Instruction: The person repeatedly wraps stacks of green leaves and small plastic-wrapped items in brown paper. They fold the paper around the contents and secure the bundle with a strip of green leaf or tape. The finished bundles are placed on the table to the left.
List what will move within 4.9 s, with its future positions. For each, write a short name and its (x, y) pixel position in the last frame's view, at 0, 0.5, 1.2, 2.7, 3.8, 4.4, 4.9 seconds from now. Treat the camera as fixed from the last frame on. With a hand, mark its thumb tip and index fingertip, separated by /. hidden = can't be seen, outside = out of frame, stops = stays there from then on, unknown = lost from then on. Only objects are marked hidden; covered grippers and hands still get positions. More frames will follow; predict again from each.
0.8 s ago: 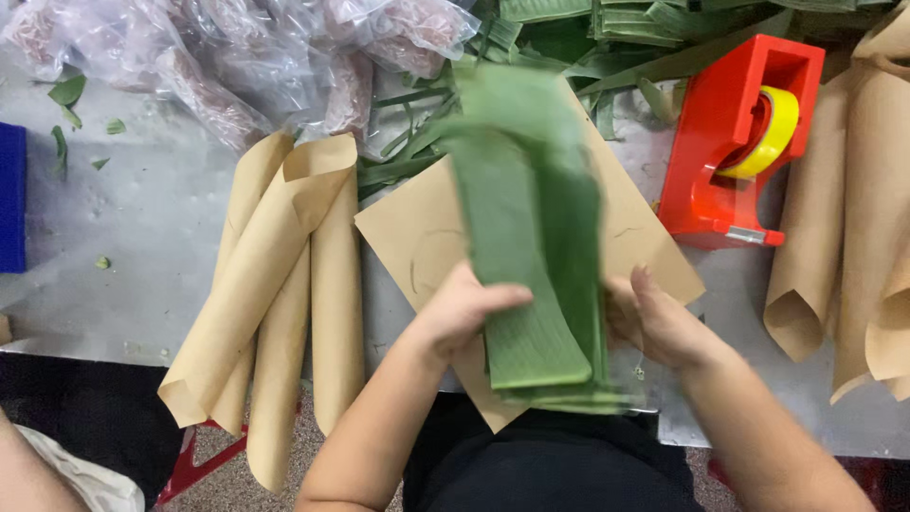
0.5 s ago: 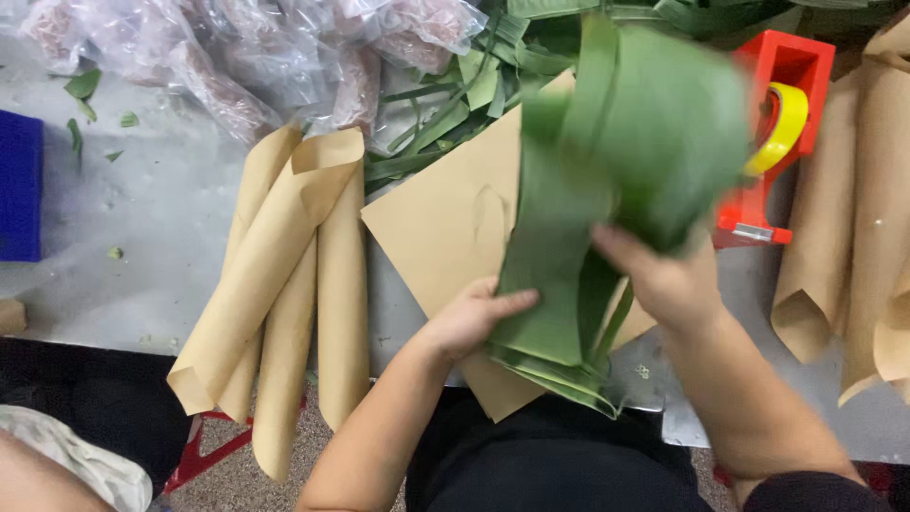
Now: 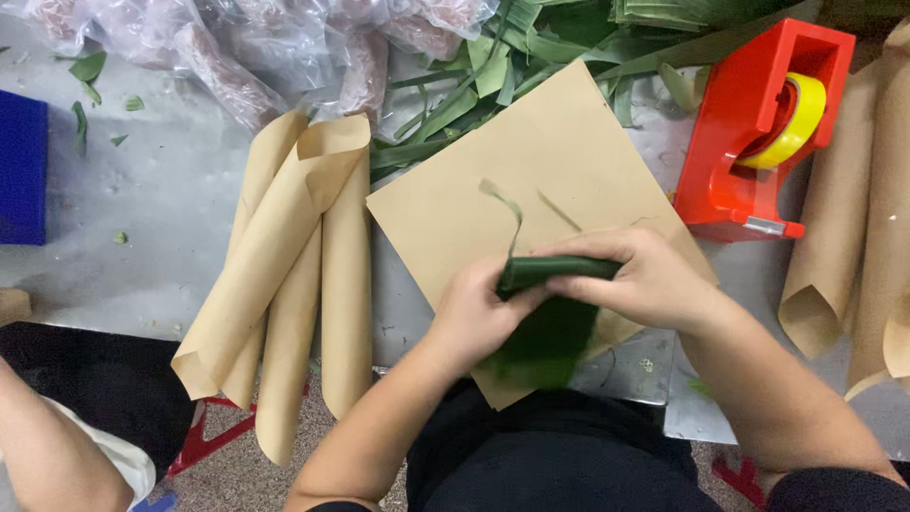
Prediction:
stack of green banana leaves: (552, 310) (538, 231) (537, 235) (535, 242) (555, 204) (560, 192) hidden
brown paper sheet: (537, 213) (549, 234) (547, 236) (527, 214) (542, 225) (545, 221) (557, 209)
left hand: (542, 293)/(537, 268) (531, 403)/(527, 363) (524, 396)/(519, 378) (515, 333)/(531, 312) (526, 250)/(545, 227) (553, 251)/(557, 218) (555, 225)/(568, 196)
right hand: (570, 281)/(564, 235) (533, 315)/(514, 291) (530, 317)/(512, 291) (630, 181)/(619, 175) (570, 293)/(562, 225) (559, 275)/(582, 234) (568, 256)/(592, 216)

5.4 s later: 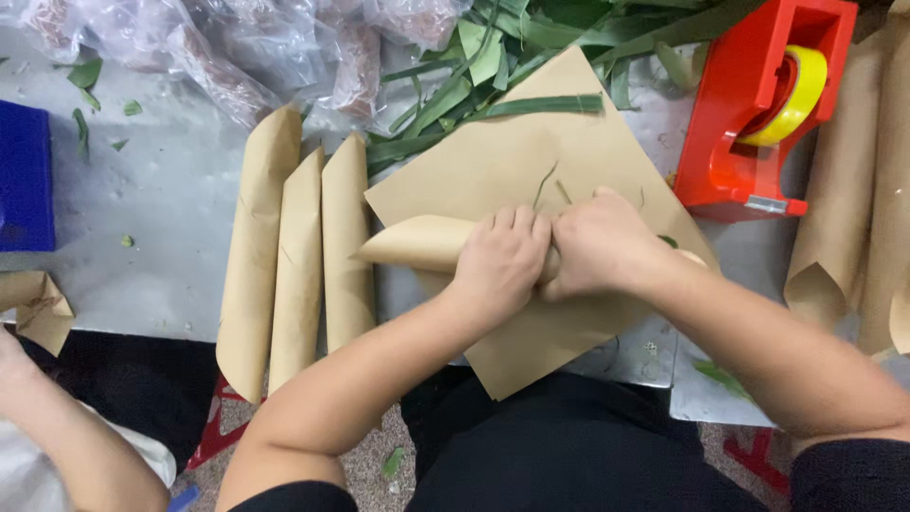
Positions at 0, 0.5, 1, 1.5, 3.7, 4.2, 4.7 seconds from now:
brown paper sheet: (537, 253) (546, 209) (604, 364) (548, 207) hidden hidden hidden
brown paper sheet: (540, 213) (540, 213) (540, 213) (540, 213) (524, 206) (510, 193) (518, 209)
left hand: (534, 259)/(538, 230) (527, 226)/(536, 190) (554, 337)/(567, 296) (535, 278)/(544, 247) (475, 353)/(496, 337) (478, 339)/(487, 327) (499, 337)/(497, 290)
right hand: (553, 295)/(573, 255) (545, 235)/(567, 204) (606, 317)/(636, 320) (798, 198)/(782, 218) outside unknown

